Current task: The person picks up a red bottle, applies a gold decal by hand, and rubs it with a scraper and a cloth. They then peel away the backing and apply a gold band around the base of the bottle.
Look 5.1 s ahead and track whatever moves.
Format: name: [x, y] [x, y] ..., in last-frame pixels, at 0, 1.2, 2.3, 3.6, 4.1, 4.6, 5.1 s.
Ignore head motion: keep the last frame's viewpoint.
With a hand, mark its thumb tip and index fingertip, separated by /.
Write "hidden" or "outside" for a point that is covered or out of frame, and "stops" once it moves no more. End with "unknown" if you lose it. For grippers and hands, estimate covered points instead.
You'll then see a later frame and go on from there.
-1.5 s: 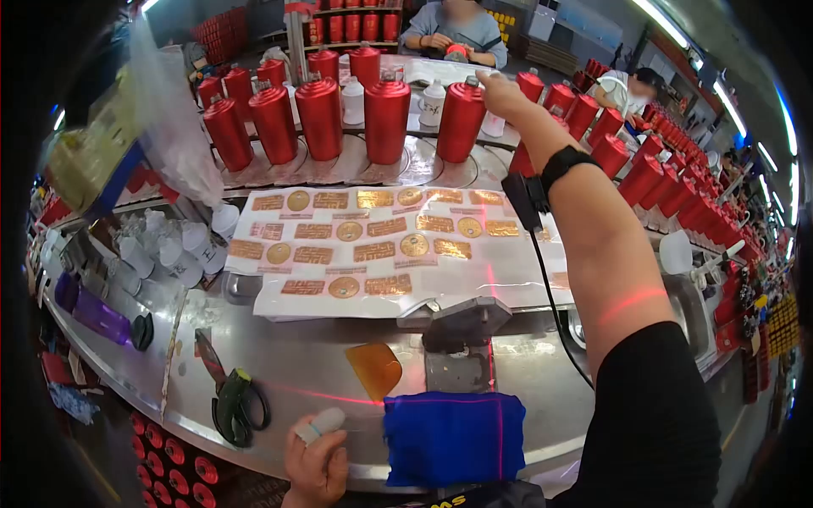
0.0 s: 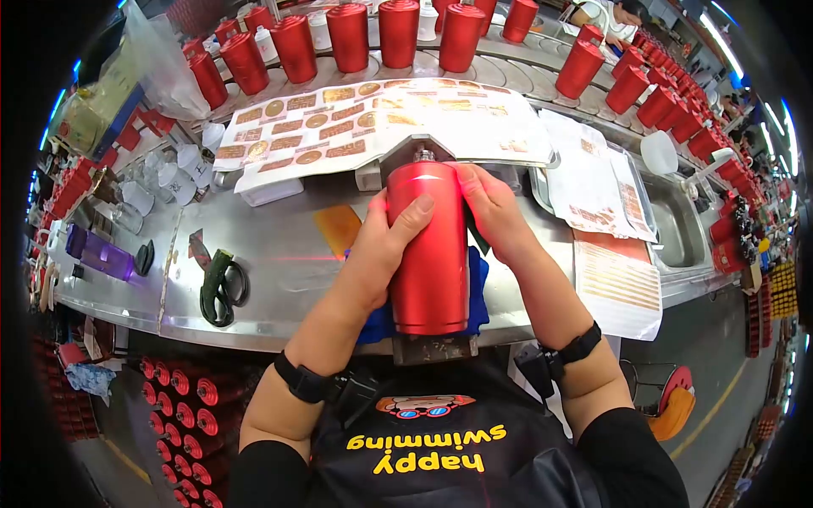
red bottle: [428, 248] [424, 246] [393, 244] [391, 249] [391, 260] [386, 267] [394, 271]
gold Chinese character decal: hidden hidden hidden [601, 183] [581, 153] [599, 148] [595, 145]
left hand: [425, 197]/[420, 189] [440, 320]/[393, 229] [444, 311]/[389, 229] [441, 310]/[385, 229] [433, 300]/[383, 232] [375, 243]/[389, 236] [375, 235]/[415, 237]
right hand: [459, 168]/[442, 166] [465, 286]/[468, 233] [596, 220]/[596, 210] [614, 197]/[603, 185] [598, 160]/[581, 147] [593, 137]/[606, 141] [593, 133]/[604, 141]

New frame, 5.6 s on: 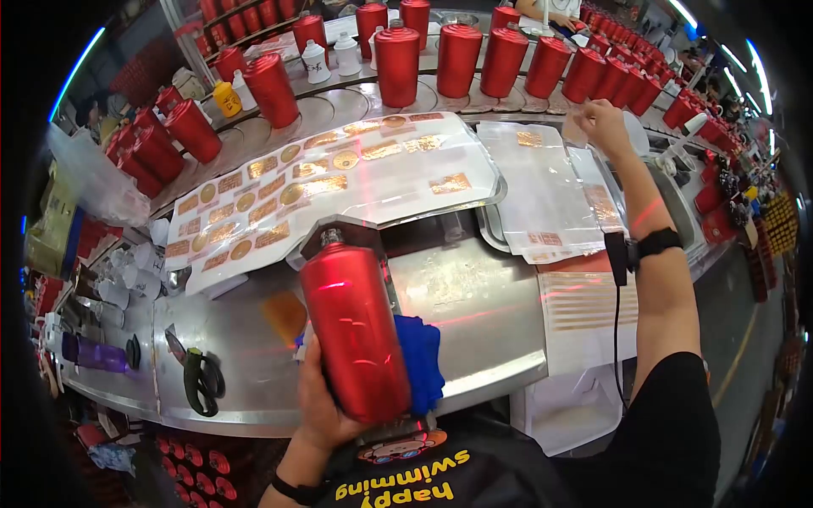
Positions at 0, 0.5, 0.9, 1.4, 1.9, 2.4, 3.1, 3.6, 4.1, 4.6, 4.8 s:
red bottle: [354, 330] [353, 336] [349, 341] [348, 342] [345, 345] [347, 336] stops
gold Chinese character decal: [574, 131] [549, 203] [497, 268] [413, 364] [351, 339] [346, 320] [344, 318] [345, 316] [345, 314] stops
left hand: [307, 334]/[351, 317] [390, 405]/[309, 332] [389, 410]/[303, 341] [385, 413]/[304, 339] [336, 367]/[297, 300] [349, 341]/[305, 284] [348, 337]/[306, 281] [346, 335]/[306, 283] [330, 332]/[306, 282] stops
right hand: [576, 115]/[582, 114] [547, 186]/[552, 185] [513, 254]/[527, 249] [437, 359]/[449, 351] [362, 305]/[356, 302] [351, 289]/[353, 279] [335, 292]/[352, 279] [334, 290]/[350, 277] [359, 260]/[355, 238] [368, 325]/[380, 260] [365, 330]/[379, 260]

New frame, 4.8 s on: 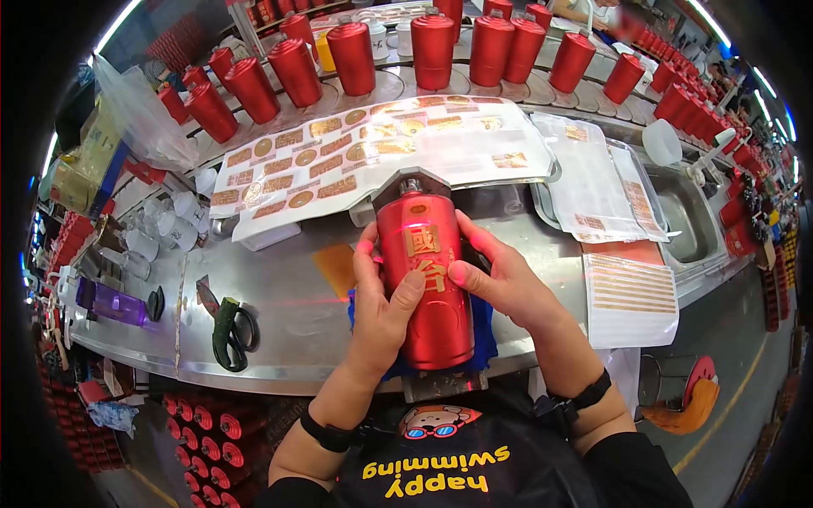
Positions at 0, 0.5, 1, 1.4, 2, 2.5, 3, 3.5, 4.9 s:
dark green scraper: [474, 257] [473, 255] [474, 255] [474, 254] [476, 255] [488, 247] [500, 239] [511, 232] [506, 273]
left hand: [417, 269]/[384, 224] [408, 268]/[381, 223] [390, 261]/[382, 225] [407, 226]/[383, 202] [405, 220]/[390, 204] [411, 206]/[399, 194] [407, 204]/[399, 194] [430, 261]/[427, 208] [434, 365]/[385, 289]

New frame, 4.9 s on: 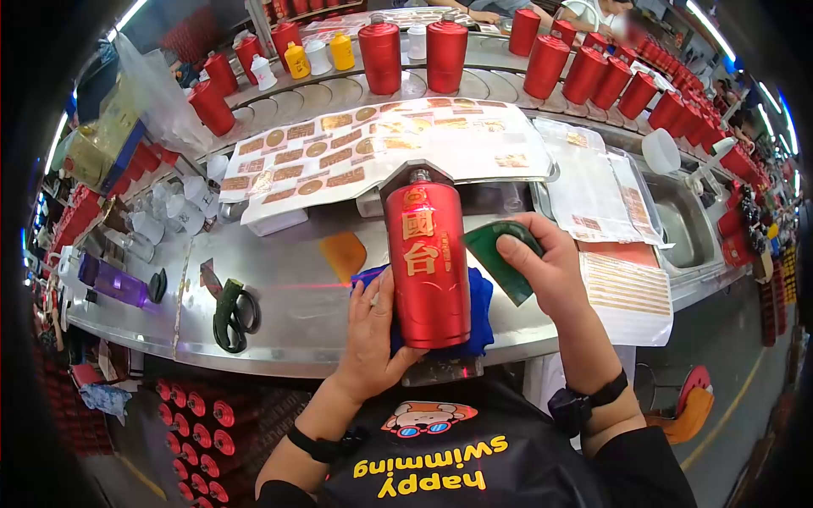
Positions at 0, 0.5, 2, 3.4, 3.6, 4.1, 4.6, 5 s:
dark green scraper: [503, 258] [493, 233] [485, 236] [497, 269] [496, 269] [502, 268] [488, 239] [451, 213]
left hand: [431, 347]/[388, 270] [411, 268]/[400, 238] [437, 237]/[429, 211] [460, 279]/[414, 209] [471, 297]/[425, 217] [492, 354]/[475, 269] [457, 354]/[384, 252] [451, 342]/[397, 258]
right hand: [497, 244]/[495, 233] [484, 213]/[477, 209] [470, 220]/[464, 213] [496, 248]/[490, 243] [495, 247]/[491, 243] [503, 248]/[498, 241] [481, 248]/[486, 225] [446, 221]/[452, 207]

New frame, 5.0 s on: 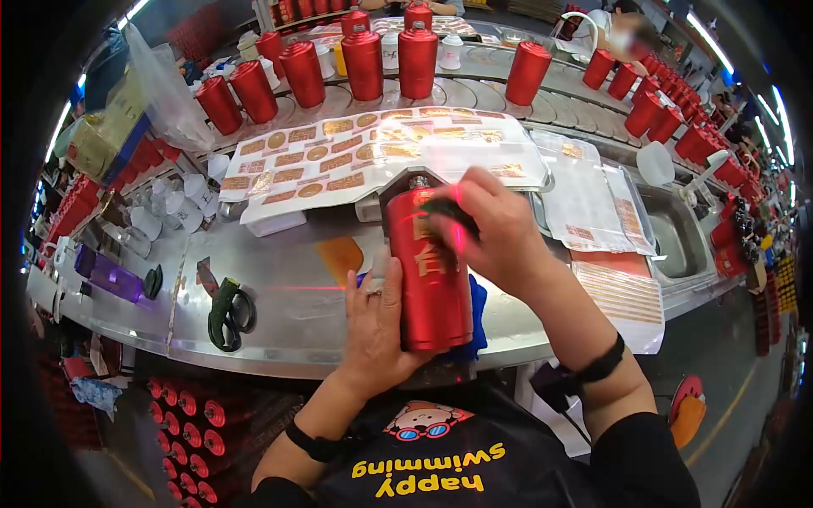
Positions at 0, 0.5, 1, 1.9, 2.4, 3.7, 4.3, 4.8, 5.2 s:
gold band decal with round seal: hidden hidden hidden [464, 114] [468, 109] [443, 159] [425, 322] stops
dark green scraper: [450, 218] [441, 329] [521, 240] hidden hidden hidden [529, 307] [512, 307] [499, 307]
left hand: [445, 345]/[395, 261] [440, 346]/[384, 264] [444, 302]/[440, 229] [414, 320]/[413, 266] [413, 316]/[410, 263] [384, 219]/[361, 158] [402, 325]/[397, 329] [408, 314]/[402, 316] [409, 316]/[406, 319]
right hand: [444, 226]/[450, 213] [436, 281]/[425, 259] [522, 219]/[516, 201] [499, 114]/[513, 119] [499, 96]/[504, 94] [455, 136]/[482, 134] [499, 311]/[508, 318] [475, 310]/[468, 283] [476, 314]/[477, 305]

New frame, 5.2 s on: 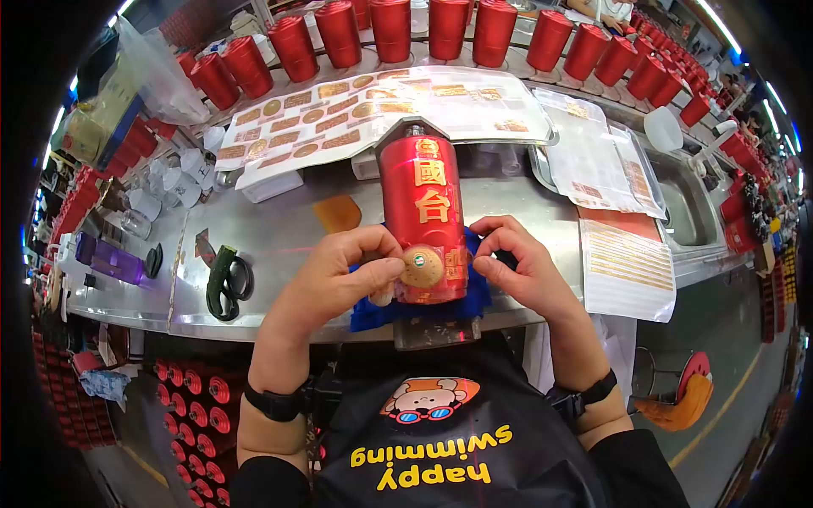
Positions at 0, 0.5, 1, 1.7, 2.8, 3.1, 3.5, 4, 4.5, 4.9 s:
gold band decal with round seal: [424, 267] [452, 308] [432, 273] [435, 264] stops
left hand: [403, 264]/[401, 269] [444, 298]/[442, 293] [411, 262]/[405, 273] [412, 250]/[403, 260] [408, 244]/[399, 255] stops
right hand: [478, 266]/[479, 257] [472, 309]/[469, 286] [473, 265]/[484, 264] [473, 255]/[483, 257] stops

